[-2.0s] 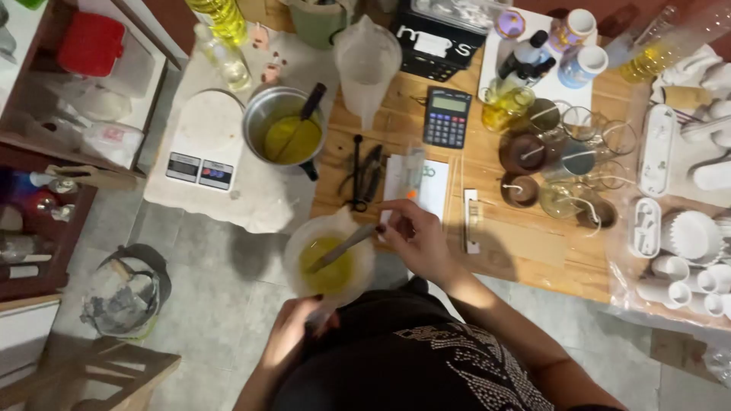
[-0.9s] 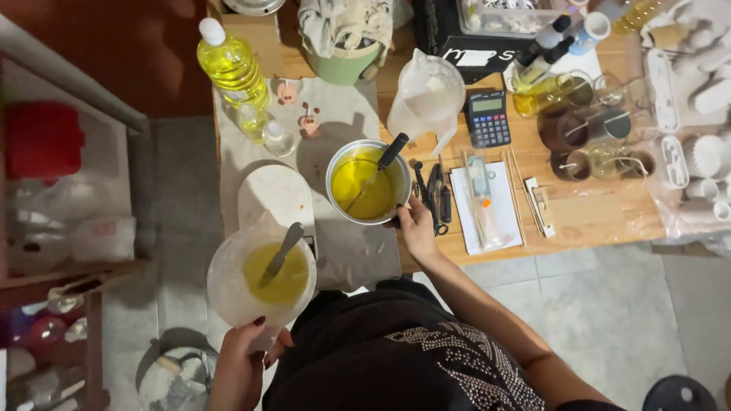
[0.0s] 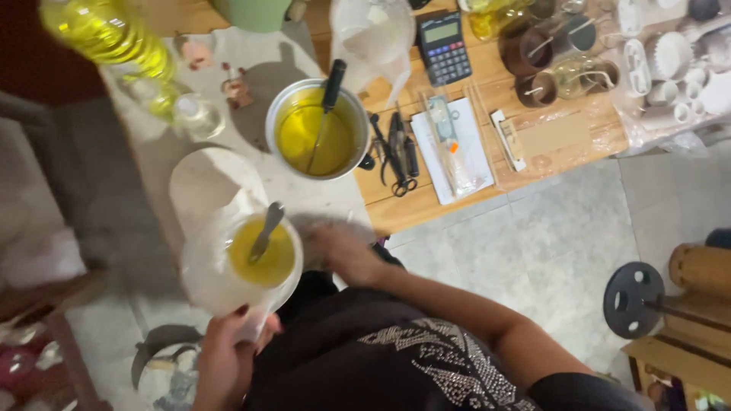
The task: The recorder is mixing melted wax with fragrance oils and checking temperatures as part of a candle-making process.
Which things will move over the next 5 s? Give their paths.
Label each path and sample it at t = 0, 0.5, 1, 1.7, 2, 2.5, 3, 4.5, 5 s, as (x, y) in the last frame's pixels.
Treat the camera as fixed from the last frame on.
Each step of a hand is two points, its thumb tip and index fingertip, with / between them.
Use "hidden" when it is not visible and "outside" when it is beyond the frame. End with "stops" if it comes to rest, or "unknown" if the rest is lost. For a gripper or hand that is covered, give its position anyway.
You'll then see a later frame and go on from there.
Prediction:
translucent plastic measuring jug: (244, 258) (262, 240) (303, 227) (305, 237) (304, 237) (323, 229) stops
grey stirring spatula: (266, 232) (265, 228) (300, 215) (313, 218) hidden hidden hidden hidden hidden
left hand: (240, 314)/(268, 323) (237, 302)/(263, 309) (279, 279)/(303, 298) (308, 282)/(317, 279) (311, 275)/(319, 274) (293, 282)/(296, 254) (229, 248)/(240, 238) (263, 245)/(264, 233) (261, 246)/(261, 233)
right hand: (328, 256)/(312, 233) (306, 260)/(299, 218) (350, 241)/(361, 198) (332, 213)/(337, 205) (297, 252)/(301, 243) (323, 242)/(319, 235) (306, 239)/(307, 229) (311, 245)/(312, 235) (320, 236)/(322, 228)

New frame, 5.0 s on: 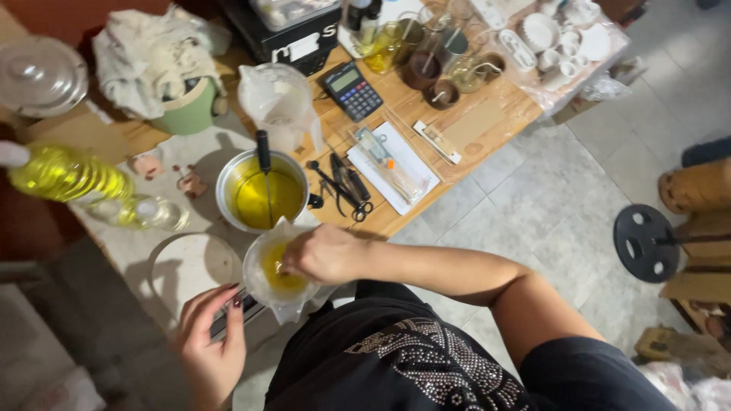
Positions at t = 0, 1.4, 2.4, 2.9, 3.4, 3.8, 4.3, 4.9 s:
left hand: (233, 300)/(229, 288) (221, 301)/(215, 291) stops
right hand: (288, 277)/(289, 271) (281, 276)/(280, 270) (286, 256)/(286, 252) (287, 269)/(286, 262) (287, 260)/(287, 255) (291, 258)/(290, 252) stops

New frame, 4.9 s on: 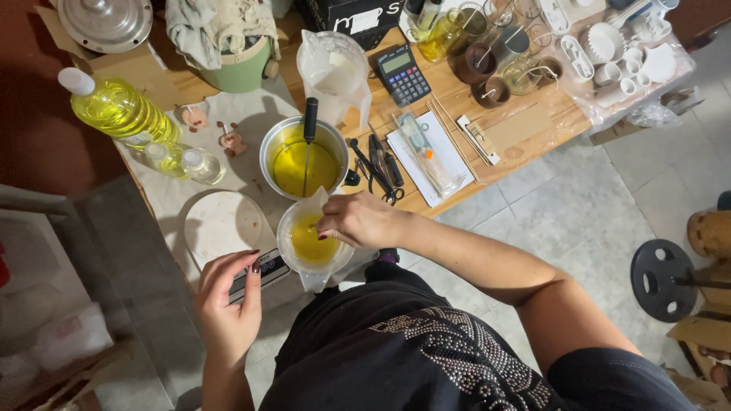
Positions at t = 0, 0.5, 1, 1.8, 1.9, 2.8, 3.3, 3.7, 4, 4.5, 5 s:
grey stirring spatula: hidden hidden hidden (318, 225) (313, 228) hidden hidden (316, 233) (317, 234) (319, 236) (318, 246)
left hand: (255, 264)/(251, 254) (245, 266)/(242, 255) (244, 267)/(241, 256) (245, 266)/(242, 255) (246, 266)/(243, 256) (245, 267)/(241, 257) (246, 268)/(242, 258) (244, 268)/(240, 257) (243, 267)/(239, 257) (244, 268)/(240, 256) (233, 266)/(228, 253)
right hand: (325, 237)/(323, 231) (325, 237)/(323, 230) (331, 243)/(333, 235) (327, 245)/(328, 237) (326, 247)/(326, 238) (329, 258)/(332, 249) (314, 226)/(314, 220) (316, 231)/(320, 225) (321, 238)/(324, 232) (326, 227)/(332, 219) (378, 142)/(380, 136)

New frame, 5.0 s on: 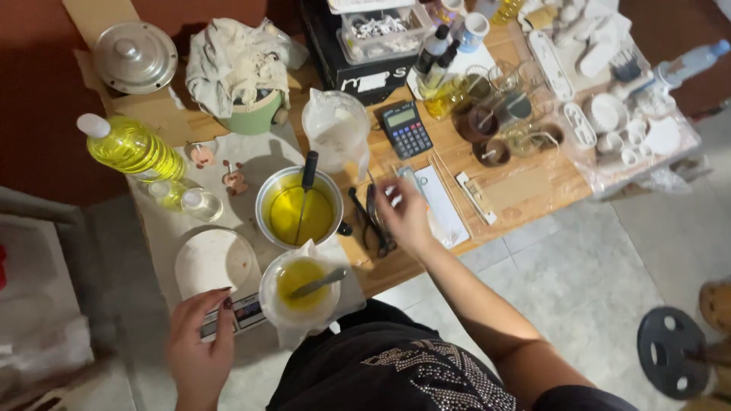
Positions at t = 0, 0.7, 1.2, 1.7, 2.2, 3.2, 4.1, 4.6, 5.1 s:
large translucent plastic pitcher: (337, 128) (353, 137) (394, 148) (208, 262) outside (168, 252) (192, 260) stops
left hand: (225, 307)/(222, 294) (179, 338)/(172, 329) (140, 357)/(158, 355) (106, 367)/(126, 346) (132, 392)/(124, 373) (218, 362)/(220, 352) (219, 346)/(175, 320) (240, 330)/(188, 306) (241, 326)/(189, 302)
right hand: (377, 193)/(379, 186) (384, 184)/(380, 177) (423, 202)/(415, 195) (302, 318)/(295, 290) outside/(196, 392) (237, 299)/(240, 293) (256, 381)/(255, 357) (249, 353)/(273, 299) (252, 356)/(274, 304)

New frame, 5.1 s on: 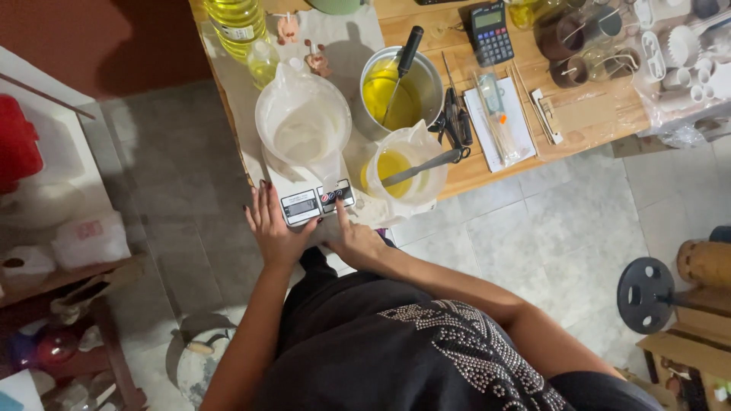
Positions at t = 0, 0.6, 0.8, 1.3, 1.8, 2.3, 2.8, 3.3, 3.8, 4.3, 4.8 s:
metal pot with black handle: (401, 91) (401, 91) (401, 91) (401, 91) (401, 91) (401, 91) (401, 91) (374, 101) (367, 99) (392, 77) (420, 0)
black-handled probe thermometer: (409, 53) (409, 53) (409, 53) (409, 53) (409, 53) (403, 62) (406, 86) (413, 81) (405, 79) (450, 52) outside
left hand: (318, 215)/(270, 184) (224, 220)/(217, 215) (231, 197)/(224, 188) (377, 164)/(373, 155) (451, 104)/(440, 84) (412, 76)/(402, 57) (414, 85)/(404, 69) (418, 87)/(416, 65) (410, 85)/(403, 64) (457, 57)/(448, 35) (525, 10)/outside
right hand: (325, 245)/(346, 200) (494, 198)/(486, 195) (490, 187)/(479, 190) (475, 189)/(472, 185) (499, 130)/(494, 126) (410, 42)/(410, 34) (446, 73)/(442, 61) (428, 116)/(421, 128) (422, 98)/(420, 112) (447, 54)/(446, 65) outside

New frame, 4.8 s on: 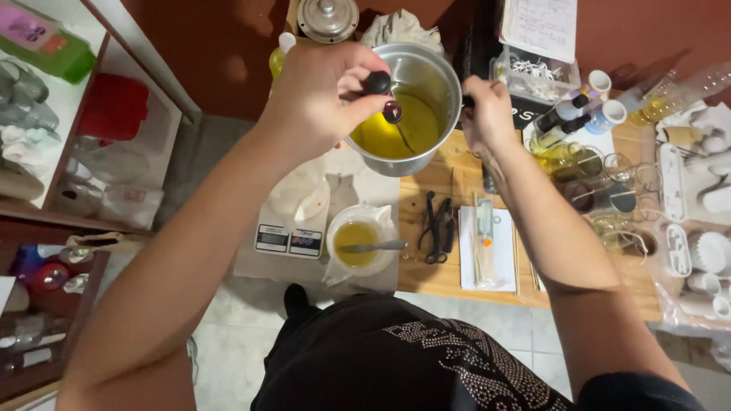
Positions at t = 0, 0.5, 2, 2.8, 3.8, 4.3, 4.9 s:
metal pot with black handle: (402, 108) (383, 124) (374, 116) (375, 113) stops
black-handled probe thermometer: (384, 96) (320, 106) (298, 109) stops
left hand: (385, 103)/(383, 77) (343, 107)/(338, 83) (328, 111)/(322, 85) stops
right hand: (465, 82)/(470, 97) (438, 90)/(440, 107) (423, 74)/(423, 88) (424, 66)/(424, 80) (421, 61)/(421, 76) stops

